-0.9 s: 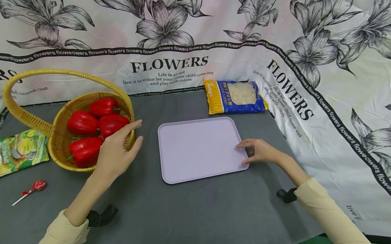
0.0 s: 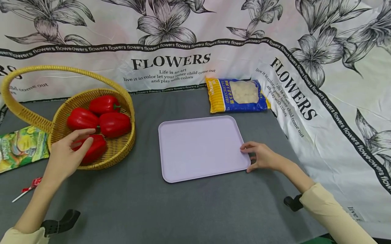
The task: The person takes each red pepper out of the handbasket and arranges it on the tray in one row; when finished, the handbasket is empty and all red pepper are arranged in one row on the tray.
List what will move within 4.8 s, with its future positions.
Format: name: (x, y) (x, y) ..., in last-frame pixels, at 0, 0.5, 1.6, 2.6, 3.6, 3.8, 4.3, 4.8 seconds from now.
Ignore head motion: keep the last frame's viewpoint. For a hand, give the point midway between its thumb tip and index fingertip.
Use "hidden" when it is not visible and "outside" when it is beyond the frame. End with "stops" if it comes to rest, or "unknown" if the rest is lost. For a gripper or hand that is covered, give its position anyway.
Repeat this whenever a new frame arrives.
left hand: (99, 135) (95, 138) (92, 124) (110, 124) (123, 118) (125, 120) (127, 121) (131, 122)

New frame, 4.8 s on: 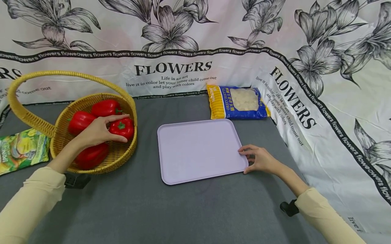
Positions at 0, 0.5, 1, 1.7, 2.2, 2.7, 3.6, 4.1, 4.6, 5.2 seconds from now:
red bell pepper: (122, 129) (118, 127) (112, 127) (112, 129) (118, 129) (127, 128) (177, 123) (189, 122) (199, 121) (198, 122)
left hand: (133, 126) (128, 125) (122, 122) (120, 120) (125, 120) (135, 119) (184, 117) (198, 117) (207, 116) (207, 118)

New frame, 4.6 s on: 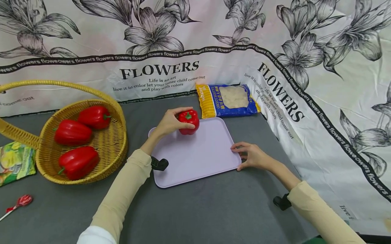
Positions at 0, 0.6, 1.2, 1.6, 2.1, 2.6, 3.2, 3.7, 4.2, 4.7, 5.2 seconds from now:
red bell pepper: (188, 121) (188, 123) (189, 124) (191, 120) (201, 119) (207, 117) (214, 118) (219, 116) stops
left hand: (197, 116) (197, 118) (194, 120) (196, 116) (206, 115) (212, 113) (219, 113) (224, 112) (222, 113) (212, 113) (202, 113)

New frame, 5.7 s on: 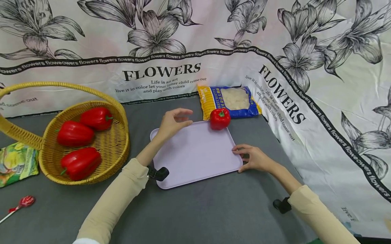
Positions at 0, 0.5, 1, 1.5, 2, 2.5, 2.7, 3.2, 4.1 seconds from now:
left hand: (195, 118) (180, 129) (159, 134) (111, 142) (81, 153) (73, 154) (79, 160) (80, 160) (69, 149)

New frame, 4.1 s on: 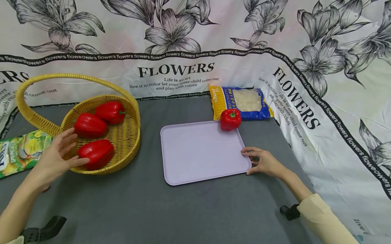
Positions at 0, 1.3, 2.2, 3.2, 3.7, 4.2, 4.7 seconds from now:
red bell pepper: (96, 154) (102, 150) (114, 151) (113, 150) (116, 149) (117, 145) (120, 141)
left hand: (86, 141) (98, 141) (105, 149) (112, 146) (114, 144) (125, 138) (126, 128)

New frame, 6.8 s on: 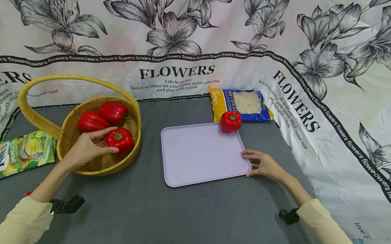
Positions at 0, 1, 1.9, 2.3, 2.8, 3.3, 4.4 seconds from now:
red bell pepper: (120, 140) (119, 134) (145, 135) (156, 133) (173, 132) (186, 130) (196, 125)
left hand: (122, 137) (118, 127) (148, 132) (159, 129) (176, 127) (190, 125) (201, 121)

